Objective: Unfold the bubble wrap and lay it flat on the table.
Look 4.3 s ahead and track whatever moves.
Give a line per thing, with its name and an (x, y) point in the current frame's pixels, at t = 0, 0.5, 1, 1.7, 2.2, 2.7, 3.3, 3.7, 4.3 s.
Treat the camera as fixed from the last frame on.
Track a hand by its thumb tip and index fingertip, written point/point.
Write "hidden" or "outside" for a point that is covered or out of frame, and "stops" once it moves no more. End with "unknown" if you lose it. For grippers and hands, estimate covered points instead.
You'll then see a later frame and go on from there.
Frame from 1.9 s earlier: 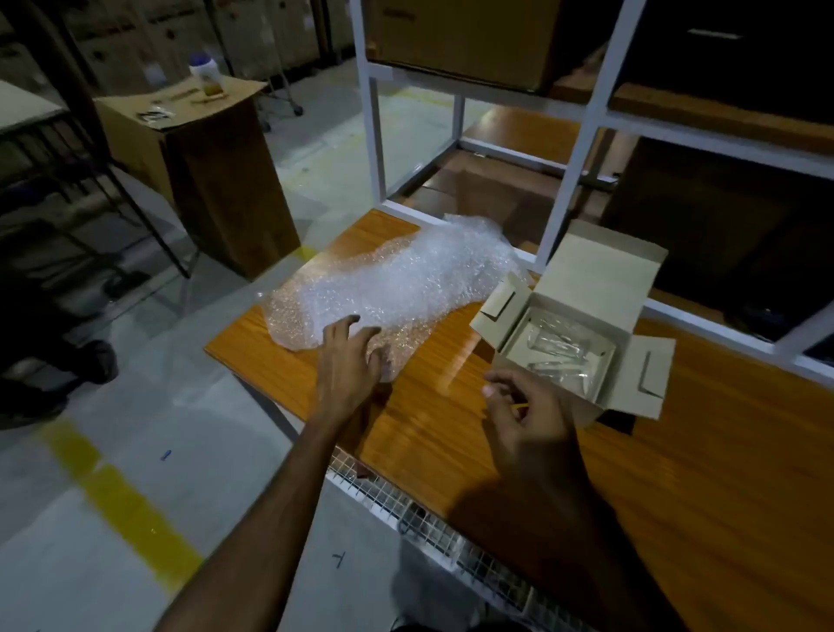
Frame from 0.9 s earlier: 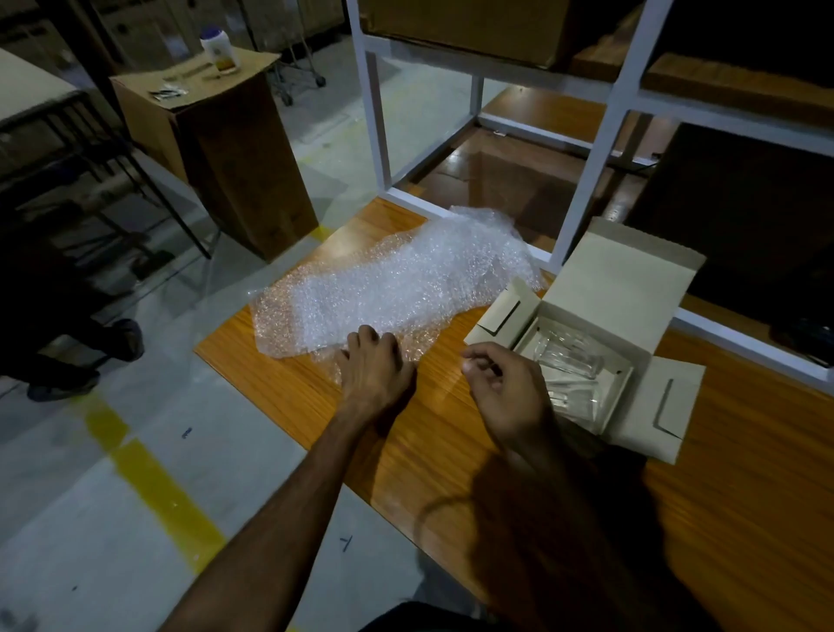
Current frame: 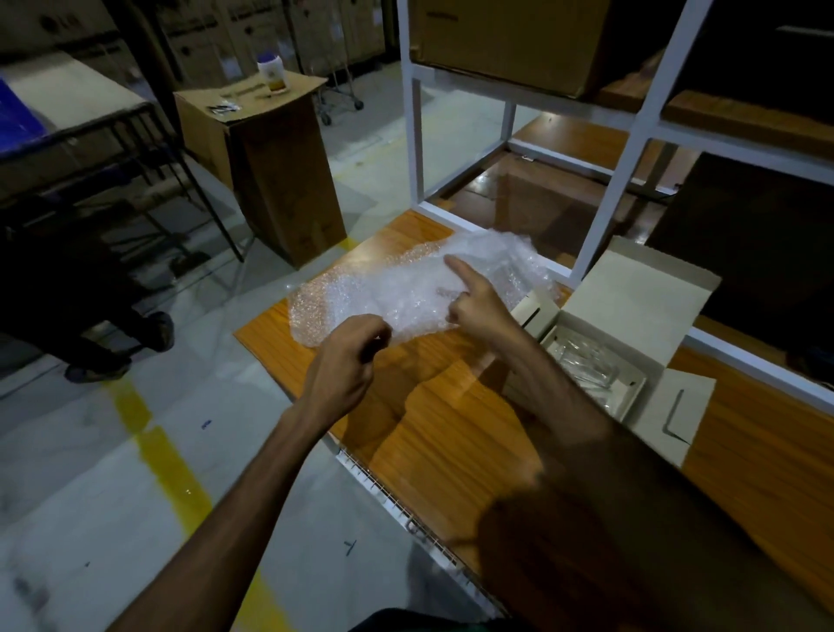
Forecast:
bubble wrap sheet: (420, 289) (431, 290) (550, 397) (572, 540) (605, 545) (581, 527) (575, 521) (579, 524) (566, 514)
left hand: (364, 346)/(384, 342) (336, 317)/(339, 308) (385, 360)/(392, 342) (439, 501)/(438, 486) (456, 475)/(433, 463) (439, 483)/(426, 457) (570, 523)/(556, 463) (506, 475)/(491, 413) (582, 505)/(551, 430)
right hand: (454, 311)/(444, 256) (490, 317)/(537, 248) (574, 502)/(669, 459) outside/(683, 631) outside outside (599, 533)/(627, 494) (687, 581)/(729, 543) (628, 533)/(664, 499)

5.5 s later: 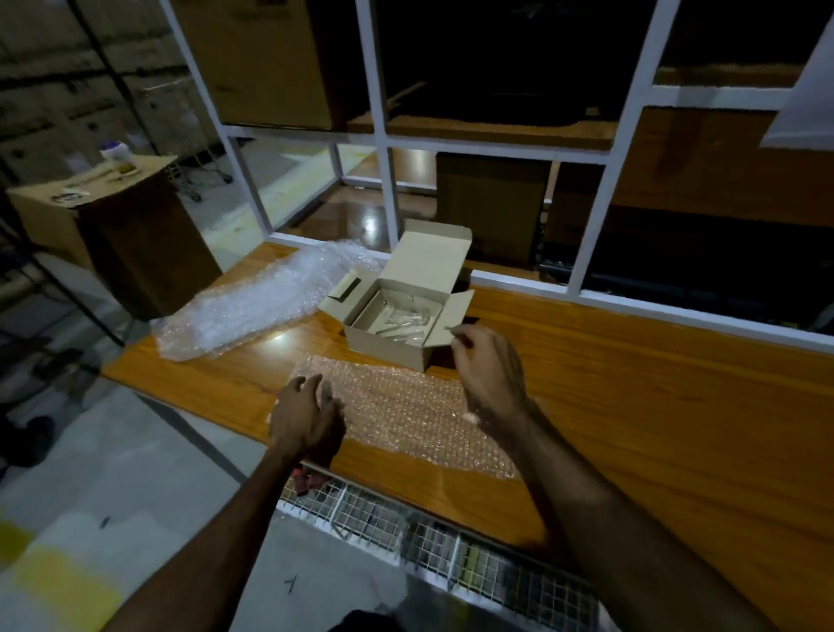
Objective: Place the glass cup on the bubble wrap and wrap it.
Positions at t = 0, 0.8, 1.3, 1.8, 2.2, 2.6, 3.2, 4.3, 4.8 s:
bubble wrap sheet: (401, 412) (401, 412) (401, 412) (383, 422) (378, 420) (383, 420) (384, 418) (423, 434) (443, 444)
clear glass cup: (397, 332) (394, 332) (360, 308) (325, 387) (313, 391) (315, 391) (314, 388) (352, 378) (379, 382)
left hand: (336, 396)/(316, 381) (311, 385)/(300, 369) (291, 396)/(278, 380) (280, 394)/(285, 397) (279, 388)/(281, 399) (291, 382)/(295, 391) (311, 390)/(301, 382) (357, 401)/(345, 389) (370, 399)/(366, 388)
right hand: (457, 341)/(454, 329) (415, 331)/(412, 335) (375, 288)/(373, 293) (330, 360)/(326, 369) (321, 365)/(318, 373) (322, 361)/(316, 365) (324, 363)/(315, 364) (399, 392)/(392, 396) (422, 406)/(403, 397)

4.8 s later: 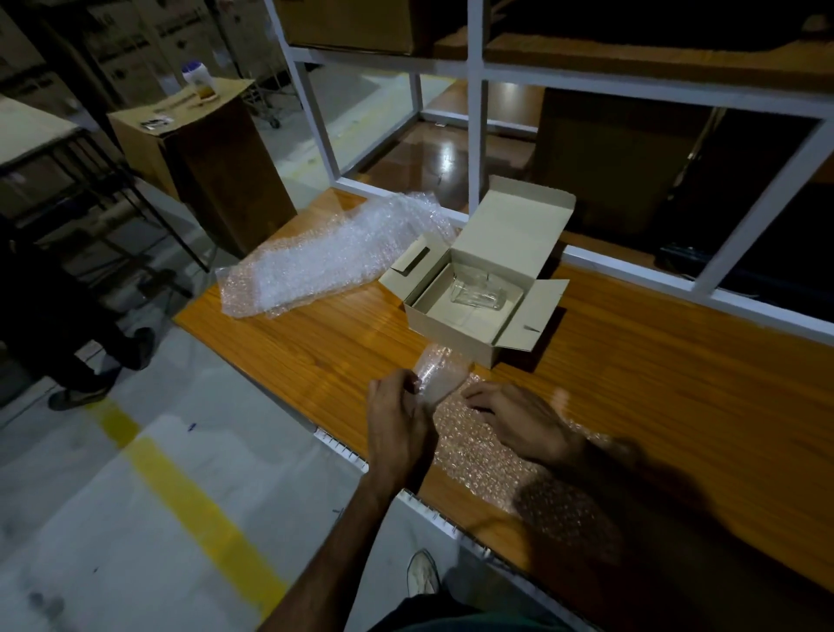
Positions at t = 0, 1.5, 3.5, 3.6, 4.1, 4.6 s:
bubble wrap sheet: (502, 456) (569, 510) (478, 336) (474, 337) (473, 341) (465, 352)
clear glass cup: (437, 381) (482, 428) (451, 364) (452, 363) (457, 363) (459, 360)
left hand: (424, 399)/(420, 386) (488, 445)/(460, 422) (454, 354)/(465, 349) (458, 353)/(467, 348) (461, 364)/(470, 353) (480, 372)/(480, 367)
right hand: (483, 412)/(462, 397) (494, 442)/(477, 392) (474, 345)/(490, 319) (458, 338)/(497, 303) (452, 318)/(488, 280) (465, 314)/(483, 323)

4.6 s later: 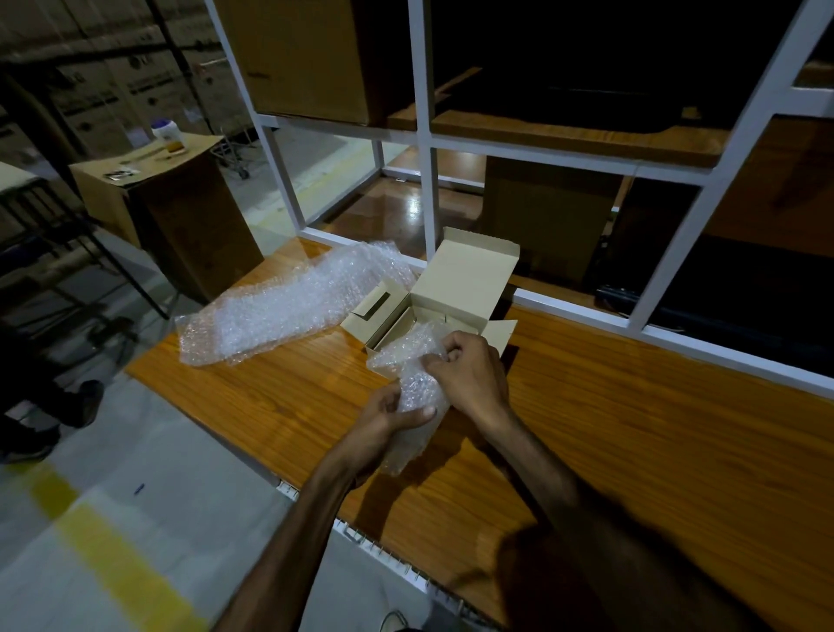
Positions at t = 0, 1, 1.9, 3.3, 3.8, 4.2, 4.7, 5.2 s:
bubble wrap sheet: (414, 391) (418, 392) (414, 379) (404, 371) (398, 368) (397, 371) (407, 375) (409, 375)
clear glass cup: (416, 400) (415, 396) (412, 381) (404, 373) (398, 369) (397, 372) (407, 376) (409, 375)
left hand: (435, 410)/(436, 405) (424, 396)/(406, 366) (417, 377)/(410, 344) (427, 377)/(402, 340) (414, 378)/(395, 338) (419, 382)/(397, 339) (420, 388)/(403, 340) (420, 388)/(409, 350)
right hand: (421, 355)/(437, 363) (442, 380)/(427, 369) (441, 339)/(438, 339) (410, 346)/(403, 334) (401, 350)/(398, 343) (391, 345)/(388, 351) (421, 370)/(420, 352) (418, 368)/(426, 351)

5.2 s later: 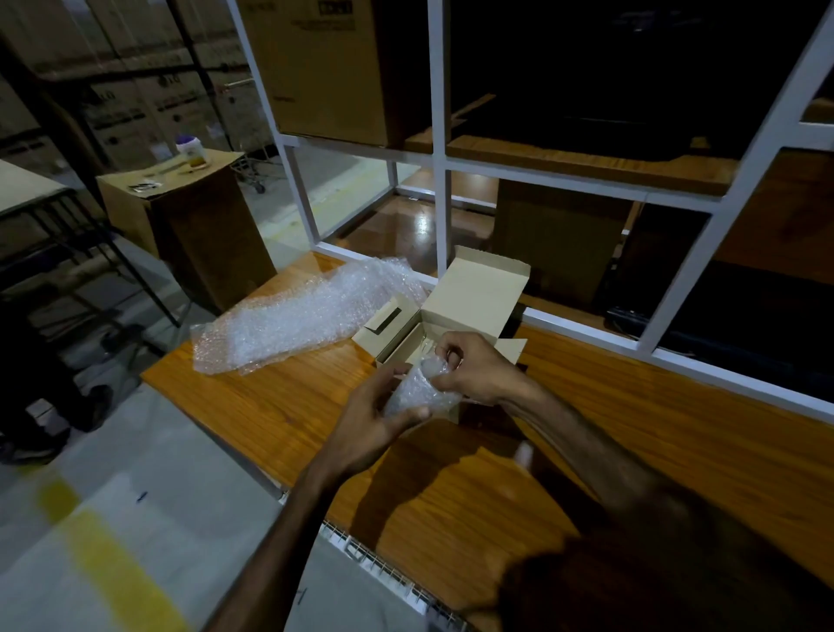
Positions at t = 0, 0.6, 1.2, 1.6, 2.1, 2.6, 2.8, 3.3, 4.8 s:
bubble wrap sheet: (420, 390) (411, 376) (410, 372) (423, 358) (422, 352) (425, 358) (425, 358) (432, 358) (427, 374)
clear glass cup: (420, 390) (411, 377) (410, 372) (423, 358) (422, 352) (425, 358) (425, 358) (432, 359) (427, 375)
left hand: (431, 403)/(421, 365) (420, 382)/(419, 353) (427, 388)/(421, 349) (395, 372)/(390, 357) (381, 352)/(383, 355) (405, 363)/(393, 351) (409, 361)/(393, 347) (414, 354)/(404, 343) (391, 354)/(399, 346)
right hand: (429, 383)/(438, 367) (409, 389)/(414, 358) (412, 351)/(415, 356) (446, 336)/(438, 340) (446, 331)/(437, 335) (448, 340)/(438, 348) (444, 347)/(434, 358) (443, 357)/(445, 374) (439, 359)/(434, 361)

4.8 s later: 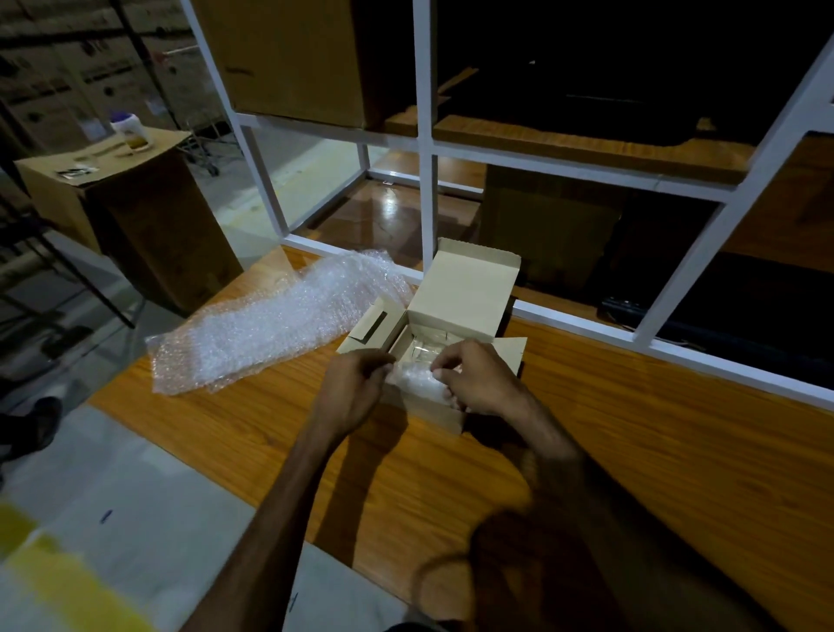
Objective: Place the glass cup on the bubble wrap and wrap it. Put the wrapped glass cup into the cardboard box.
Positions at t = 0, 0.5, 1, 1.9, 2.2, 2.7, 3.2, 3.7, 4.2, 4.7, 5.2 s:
bubble wrap sheet: hidden (279, 315) (279, 315) (265, 313) (262, 310) (373, 387) (387, 466) (413, 491) (412, 482) (418, 482) (401, 479)
left hand: (384, 365)/(392, 355) (252, 389)/(256, 383) (265, 358)/(265, 343) (206, 322)/(215, 317) (180, 347)/(187, 339) (225, 422)/(244, 406) (295, 520)/(300, 524) (349, 539)/(351, 518) (406, 502)/(396, 446) (345, 458)/(320, 411) (329, 457)/(302, 420)
right hand: (439, 370)/(433, 372) (338, 406)/(333, 417) (313, 381)/(307, 388) (235, 304)/(277, 268) (267, 335)/(299, 277) (395, 454)/(424, 393) (487, 585)/(518, 512) (524, 611)/(539, 538) (426, 501)/(454, 459) (491, 516)/(530, 475) (512, 477)/(526, 449)

